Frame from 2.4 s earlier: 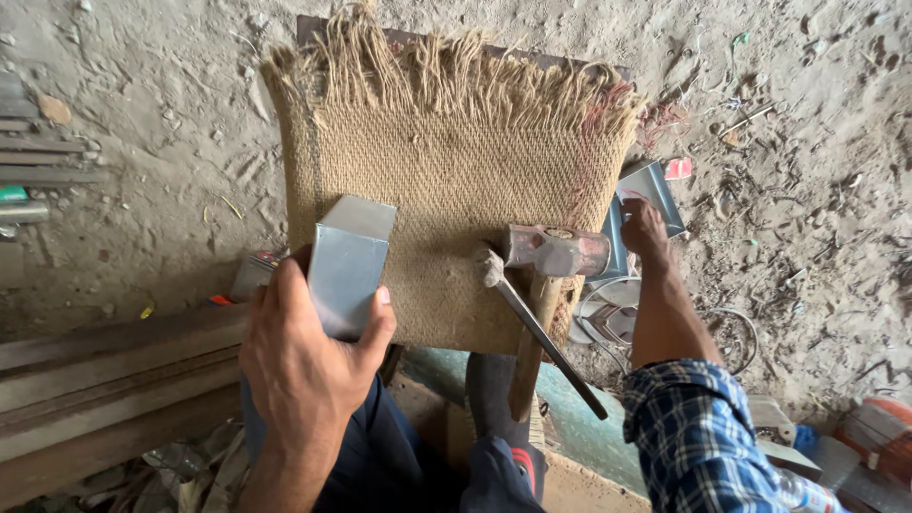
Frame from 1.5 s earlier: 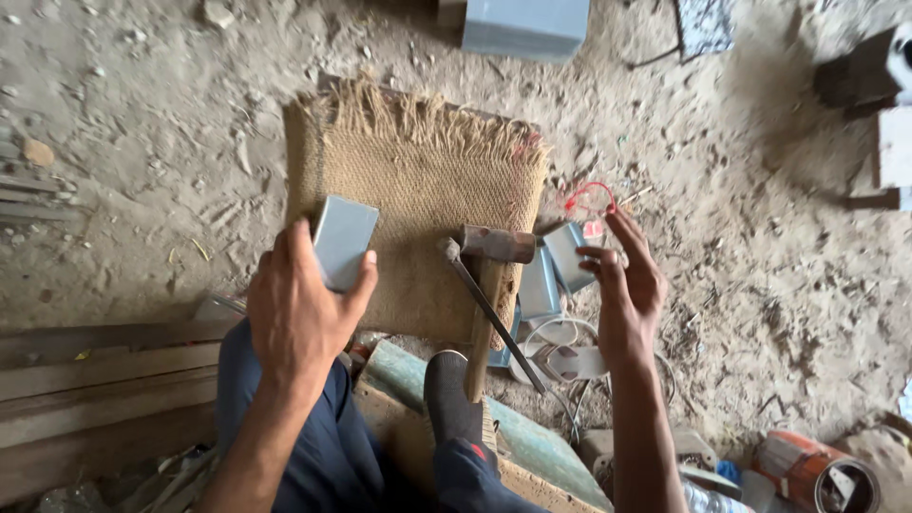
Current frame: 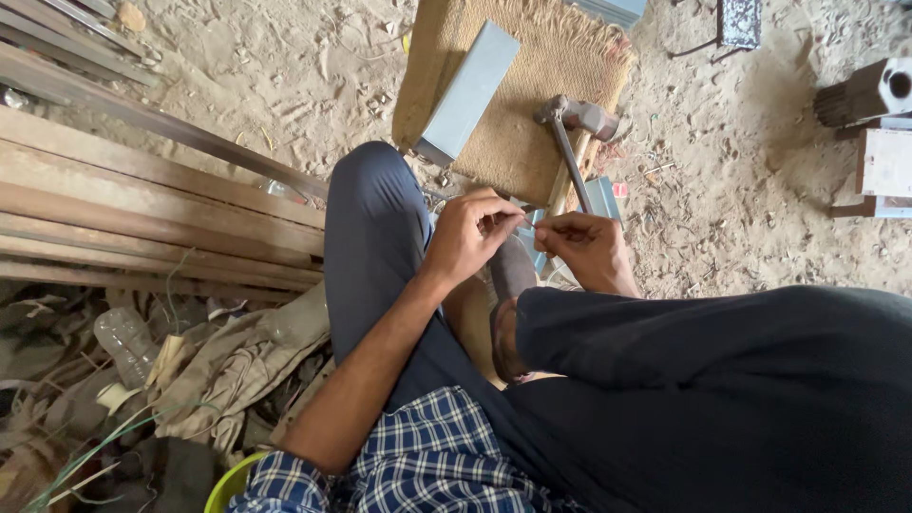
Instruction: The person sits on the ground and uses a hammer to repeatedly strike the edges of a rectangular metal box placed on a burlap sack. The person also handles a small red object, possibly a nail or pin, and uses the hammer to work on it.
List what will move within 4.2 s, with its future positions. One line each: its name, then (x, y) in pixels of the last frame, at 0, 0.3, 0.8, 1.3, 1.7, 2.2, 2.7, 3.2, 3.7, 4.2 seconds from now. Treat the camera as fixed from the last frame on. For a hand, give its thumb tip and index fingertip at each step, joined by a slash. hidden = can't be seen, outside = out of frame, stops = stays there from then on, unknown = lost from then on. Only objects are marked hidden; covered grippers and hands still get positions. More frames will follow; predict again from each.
left hand: (522, 218)/(520, 212) (500, 195)/(497, 194) (504, 204)/(505, 202) (521, 213)/(523, 206) (526, 224)/(531, 221) (529, 225)/(536, 235) (529, 227)/(536, 241) (518, 222)/(522, 232) (524, 221)/(528, 214) (528, 228)/(529, 216)
right hand: (540, 234)/(538, 226) (546, 232)/(551, 228) (531, 226)/(530, 210) (537, 222)/(533, 212) (533, 226)/(534, 211) (535, 225)/(535, 217) (537, 227)/(538, 225) (550, 210)/(555, 216) (561, 210)/(554, 229) (556, 204)/(554, 237)

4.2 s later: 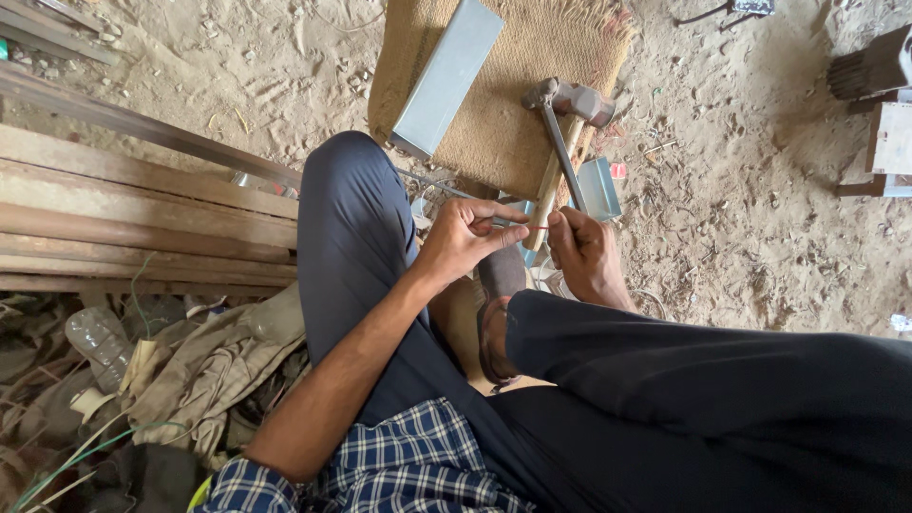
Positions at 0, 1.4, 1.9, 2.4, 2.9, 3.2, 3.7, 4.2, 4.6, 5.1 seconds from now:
right hand: (553, 212)/(550, 246) (538, 231)/(541, 223) (551, 217)/(553, 223) (553, 219)/(550, 236) (549, 216)/(554, 254) (550, 215)/(549, 250) (578, 207)/(540, 209) (536, 228)/(539, 222) (544, 223)/(545, 228) (548, 222)/(549, 246)

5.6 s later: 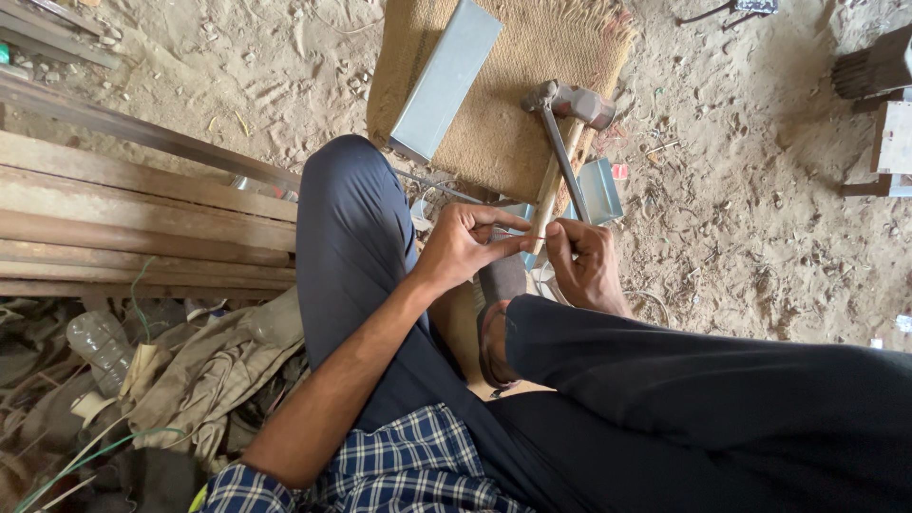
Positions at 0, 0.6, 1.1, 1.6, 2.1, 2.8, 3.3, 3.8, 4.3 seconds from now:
thin red wire: (539, 237) (530, 227) (535, 227) (530, 227) (530, 227) (521, 212) (516, 195) (524, 192) (561, 150)
small hammer with metal handle: (561, 148) (561, 148) (561, 148) (561, 148) (561, 148) (561, 148) (561, 148) (561, 148) (588, 165)
left hand: (527, 245)/(531, 228) (521, 231)/(521, 228) (524, 243)/(528, 229) (523, 239)/(522, 224) (526, 237)/(524, 225) (511, 203)/(502, 213) (510, 196)/(514, 202) (513, 197)/(516, 203) (549, 156)/(553, 157)
right hand: (553, 223)/(541, 252) (536, 235)/(544, 223) (549, 219)/(548, 233) (550, 207)/(549, 242) (542, 207)/(540, 246) (543, 196)/(532, 232) (513, 203)/(507, 226) (517, 203)/(517, 223) (596, 205)/(598, 191)

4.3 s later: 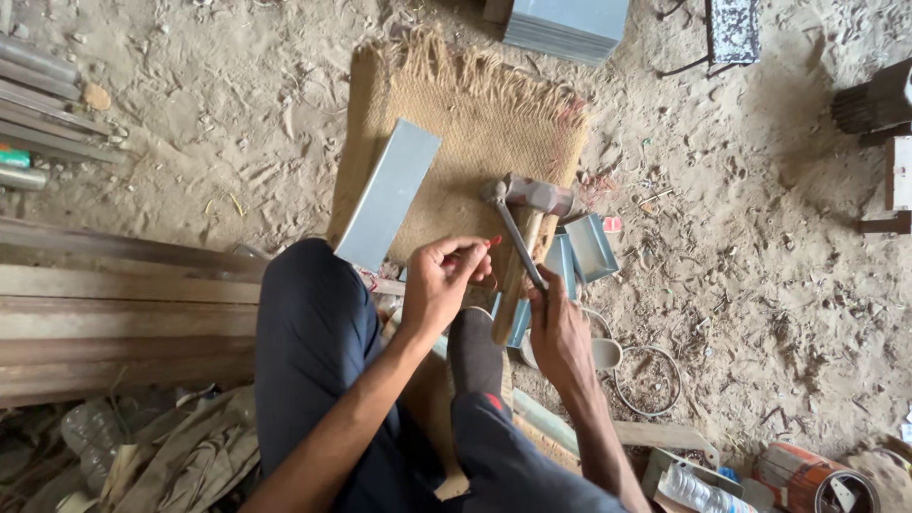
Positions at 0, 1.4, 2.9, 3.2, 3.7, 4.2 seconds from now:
thin red wire: (494, 241) (526, 200) (531, 192) (525, 190) (534, 195) (530, 188)
small hammer with metal handle: (523, 252) (569, 251) (613, 248) (579, 241) (571, 246) (603, 246)
left hand: (482, 248)/(489, 246) (516, 199)/(515, 200) (523, 197)/(520, 199) (520, 196)/(518, 197) (520, 198)/(516, 196) (521, 202)/(518, 204)
right hand: (535, 290)/(540, 273) (580, 298)/(576, 302) (601, 300)/(593, 307) (586, 291)/(582, 301) (577, 292)/(580, 300) (590, 297)/(583, 307)

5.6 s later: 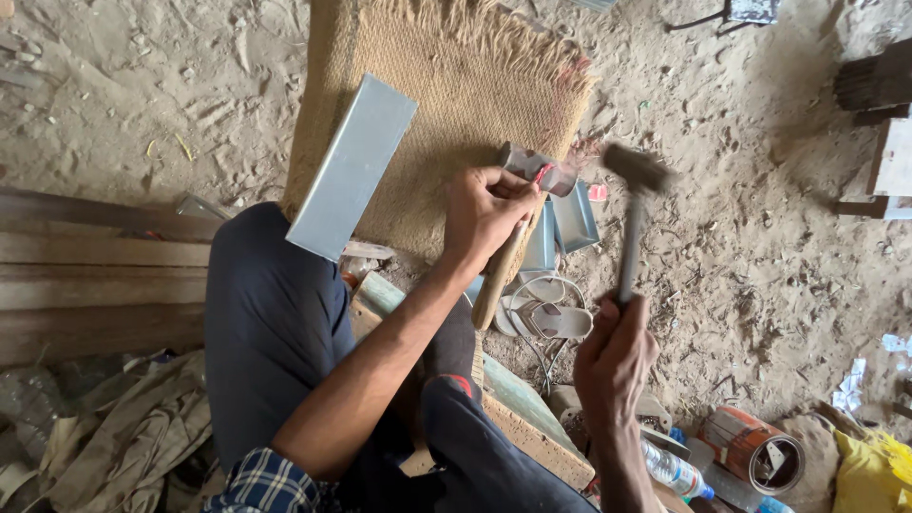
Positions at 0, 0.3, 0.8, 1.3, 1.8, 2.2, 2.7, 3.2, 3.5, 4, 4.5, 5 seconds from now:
thin red wire: (542, 174) (540, 183) (542, 179) (474, 241) (448, 255) (447, 257) (450, 255) (454, 273) stops
small hammer with metal handle: (630, 248) (584, 245) (603, 243) (562, 232) (510, 229) stops
left hand: (532, 191)/(526, 189) (529, 190)/(524, 188) (531, 192)/(527, 188) (460, 258)/(461, 262) (438, 273)/(439, 271) (437, 275)/(439, 275) (441, 272)/(444, 270) (445, 280)/(450, 276) (445, 279)/(449, 279) (448, 278)/(449, 280) (446, 277)/(450, 276) (458, 286)/(459, 271)
right hand: (613, 302)/(606, 312) (593, 299)/(592, 307) (610, 300)/(604, 309) (577, 300)/(555, 303) (540, 238)/(563, 188) (545, 236)/(540, 181) (511, 257)/(495, 235) (457, 272)/(455, 260) (459, 274)/(458, 268) (469, 272)/(470, 264) (482, 268)/(478, 261) (463, 275)/(463, 271)

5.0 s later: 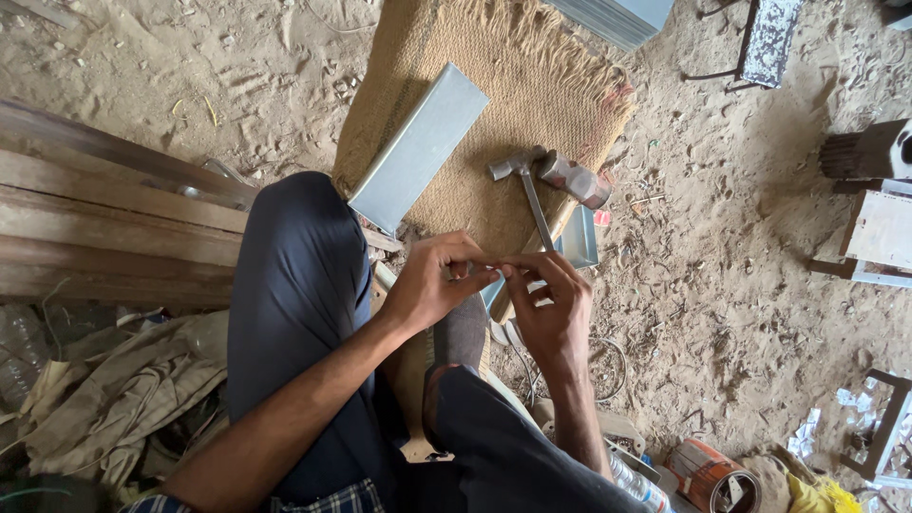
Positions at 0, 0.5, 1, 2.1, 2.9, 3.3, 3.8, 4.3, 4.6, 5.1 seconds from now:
thin red wire: (502, 269) (495, 272) (495, 259) (506, 255) (491, 246) (499, 269) hidden hidden hidden hidden
left hand: (497, 278)/(501, 265) (494, 282)/(493, 273) (484, 262)/(489, 254) (490, 263)/(496, 252) (486, 267)/(492, 250) (490, 277)/(499, 266) (463, 257)/(474, 252) (445, 257)/(454, 246) (449, 263)/(459, 247) (432, 250)/(445, 239)
right hand: (507, 268)/(507, 264) (502, 276)/(499, 268) (498, 284)/(496, 267) (503, 289)/(502, 266) (488, 288)/(489, 262) (503, 284)/(507, 271) (520, 284)/(520, 270) (503, 296)/(504, 274) (507, 287)/(509, 276) (507, 289)/(512, 265)

